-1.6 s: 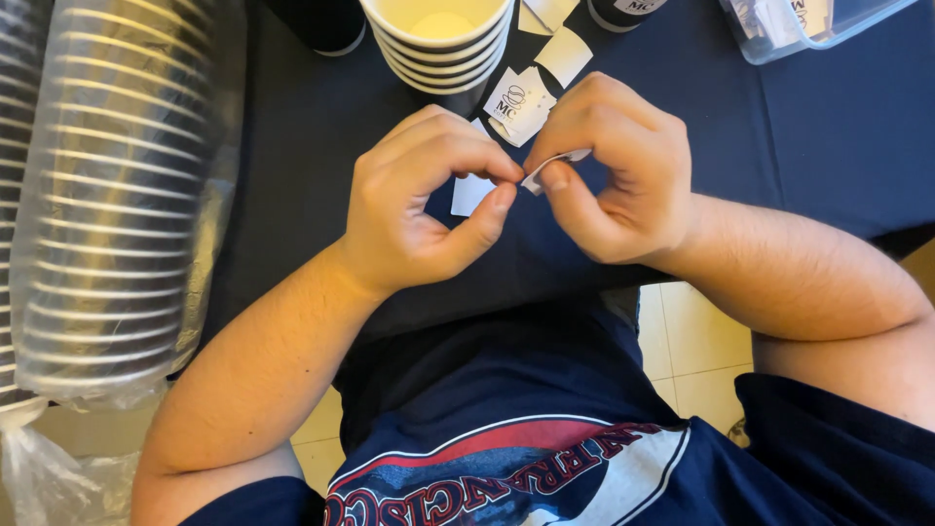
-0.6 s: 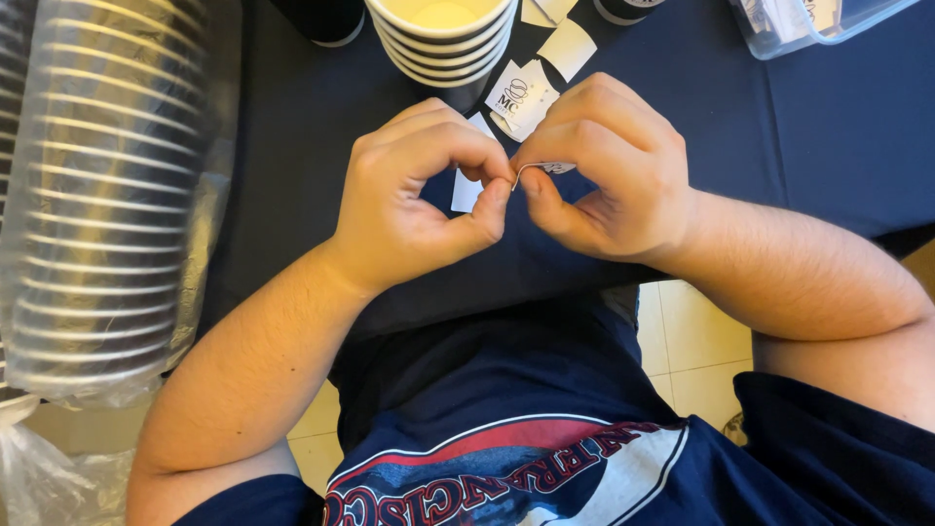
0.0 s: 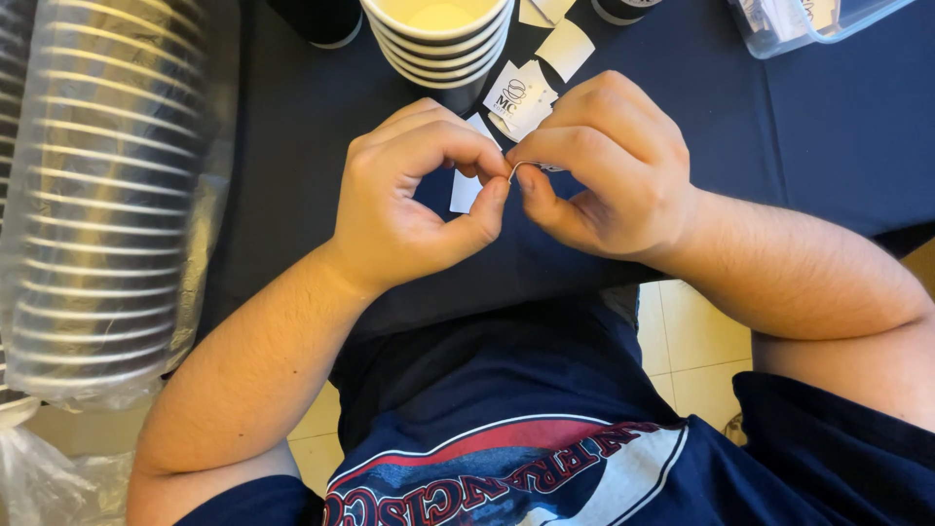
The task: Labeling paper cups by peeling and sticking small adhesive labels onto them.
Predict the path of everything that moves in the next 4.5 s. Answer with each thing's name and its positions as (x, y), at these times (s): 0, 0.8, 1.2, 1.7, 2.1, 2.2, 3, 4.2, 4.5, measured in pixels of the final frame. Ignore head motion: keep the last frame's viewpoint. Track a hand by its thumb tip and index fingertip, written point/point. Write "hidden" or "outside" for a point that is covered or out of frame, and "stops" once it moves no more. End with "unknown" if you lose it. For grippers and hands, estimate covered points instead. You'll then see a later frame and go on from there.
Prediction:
right hand: (522, 168)/(517, 155) (529, 171)/(517, 154) (530, 171)/(513, 152) (538, 171)/(518, 151) (543, 169)/(522, 151) (542, 168)/(522, 150) (539, 169)/(519, 152) (529, 168)/(515, 149) (526, 168)/(512, 151)

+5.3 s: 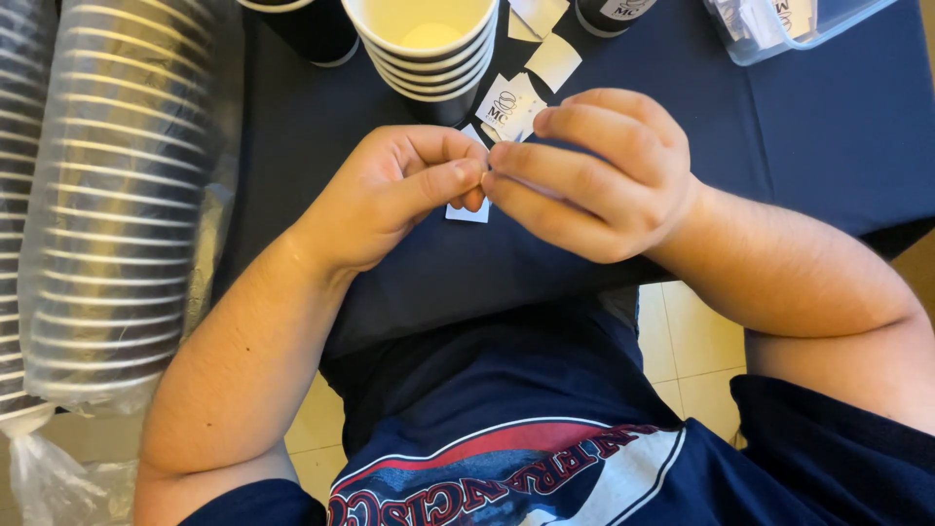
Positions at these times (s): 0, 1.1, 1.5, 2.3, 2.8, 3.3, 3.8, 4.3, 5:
white MC logo sticker: (489, 164) (587, 67) (500, 124) (582, 231) (557, 181) (554, 162) (554, 141) (507, 131) (499, 141)
short stack of black paper cups: (430, 51) (430, 51) (427, 36) (424, 48) (462, 61) (441, 61) (449, 31) (456, 31) (440, 26)
black paper cup: hidden hidden hidden (465, 148) (455, 164) (449, 167) (458, 145) (462, 136) (463, 134)
left hand: (475, 170)/(490, 187) (435, 132)/(369, 98) (454, 113)/(411, 62) (443, 152)/(434, 57) (391, 109)/(458, 71) (373, 112)/(464, 59) (379, 84)/(468, 70) (386, 74)/(464, 45) (425, 111)/(451, 37)
right hand: (505, 170)/(496, 178) (595, 48)/(590, 38) (510, 110)/(499, 109) (581, 202)/(568, 183) (576, 168)/(559, 162) (562, 151)/(541, 128) (585, 140)/(568, 132) (523, 133)/(523, 101) (506, 135)/(548, 108)

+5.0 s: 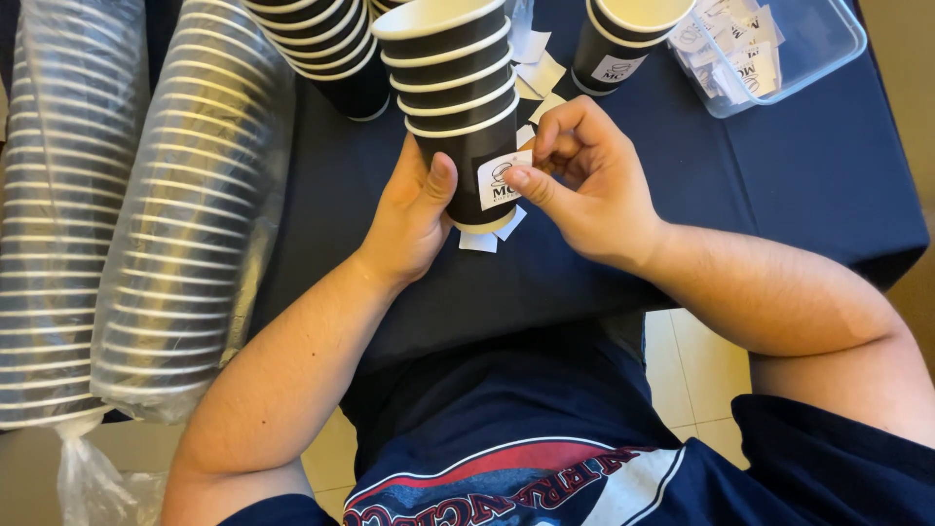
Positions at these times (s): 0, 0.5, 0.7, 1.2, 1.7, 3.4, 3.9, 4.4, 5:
short stack of black paper cups: (456, 99) (456, 100) (456, 100) (478, 107) (479, 108) (820, 72) (694, 58) (618, 94) (485, 49)
black paper cup: (473, 174) (474, 174) (474, 174) (492, 185) (492, 187) outside outside stops
black paper cup: hidden hidden hidden hidden hidden (718, 104) (596, 92) (509, 213) (430, 145)
left hand: (443, 155)/(465, 98) (449, 162)/(458, 92) (451, 162)/(456, 92) (458, 171)/(484, 110) (470, 199)/(491, 118) outside (533, 31)/outside (499, 291)/(535, 209) (422, 211)/(434, 100)
right hand: (510, 175)/(545, 153) (504, 176)/(545, 152) (502, 177)/(548, 154) (496, 185)/(558, 133) (561, 133)/(564, 135) (895, 130)/outside (721, 115)/(788, 62) (644, 143)/outside (469, 104)/outside

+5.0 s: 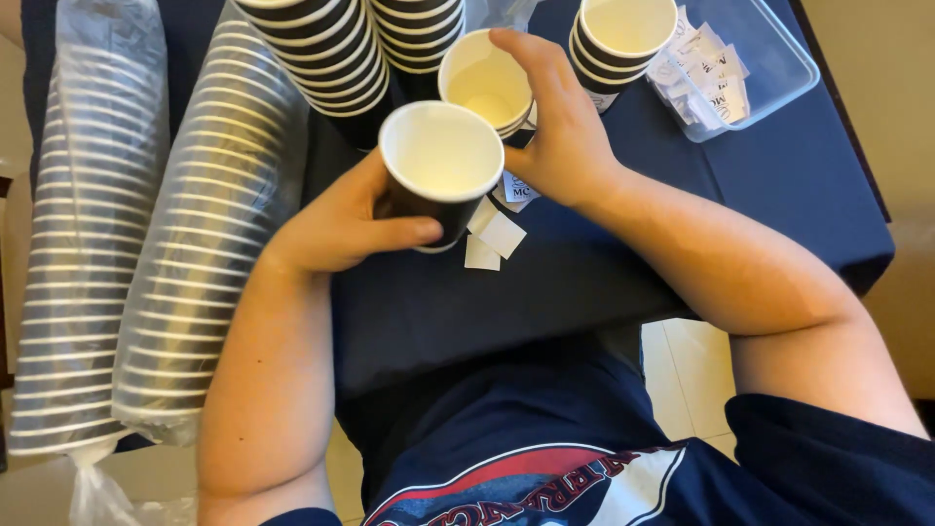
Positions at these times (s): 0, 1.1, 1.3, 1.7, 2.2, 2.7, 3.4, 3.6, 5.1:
black paper cup: (440, 172) (420, 145) stops
white MC logo sticker: (519, 187) (530, 178) (527, 172) (518, 197) (496, 194) (494, 196) (492, 202) stops
left hand: (434, 233)/(441, 133) (478, 171)/(384, 87) (497, 207)/(485, 192) (491, 194)/(490, 187) (494, 190)/(490, 183) (491, 196)/(487, 195) (486, 205)/(486, 205) stops
right hand: (472, 135)/(500, 37) (532, 166)/(530, 166) (514, 176)/(498, 167) (505, 202)/(501, 182) (505, 209)/(492, 190) (510, 203)/(493, 197) (511, 209)/(488, 203) stops

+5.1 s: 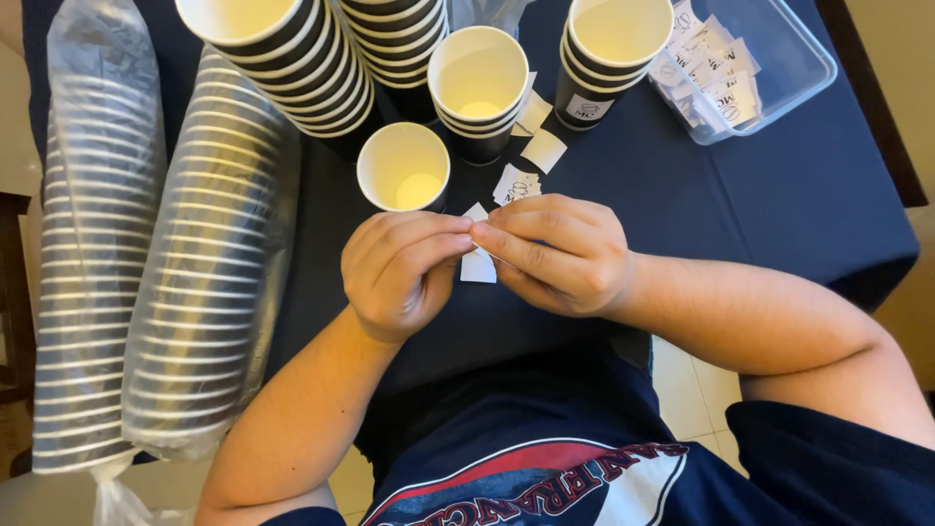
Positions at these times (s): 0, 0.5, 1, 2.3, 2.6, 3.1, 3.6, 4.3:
white MC logo sticker: (476, 234) (477, 238) (478, 243) (486, 251) (486, 247) (477, 240) stops
right hand: (493, 238)/(474, 234) (490, 245)/(477, 239) (493, 241)/(477, 237) (486, 265)/(476, 237) (493, 258)/(481, 240) stops

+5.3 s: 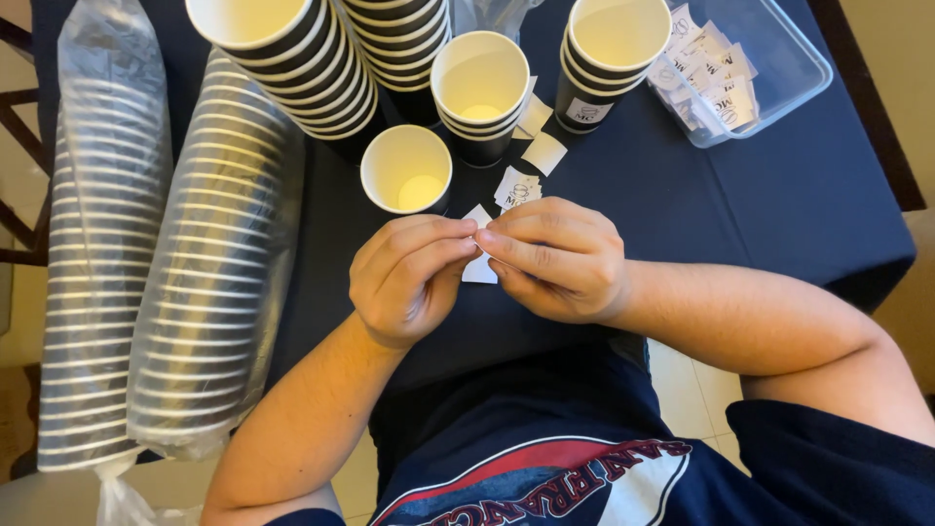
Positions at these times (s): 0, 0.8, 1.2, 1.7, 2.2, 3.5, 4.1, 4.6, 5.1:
white MC logo sticker: (478, 241) (479, 239) (479, 238) (478, 239) (496, 258) (482, 245) (495, 233) (506, 224) (493, 227)
left hand: (477, 236)/(474, 235) (477, 234)/(474, 233) (480, 233)/(477, 232) (477, 235)/(474, 234) (479, 244)/(479, 241) (473, 234)/(473, 231) (483, 233)/(480, 214) (480, 231)/(485, 224) (478, 233)/(478, 230)
right hand: (493, 256)/(478, 245) (493, 252)/(478, 240) (491, 251)/(479, 238) (489, 256)/(476, 239) (498, 267)/(485, 241) (491, 252)/(479, 237) (507, 230)/(492, 217) (502, 221)/(482, 178) (483, 241)/(492, 232)

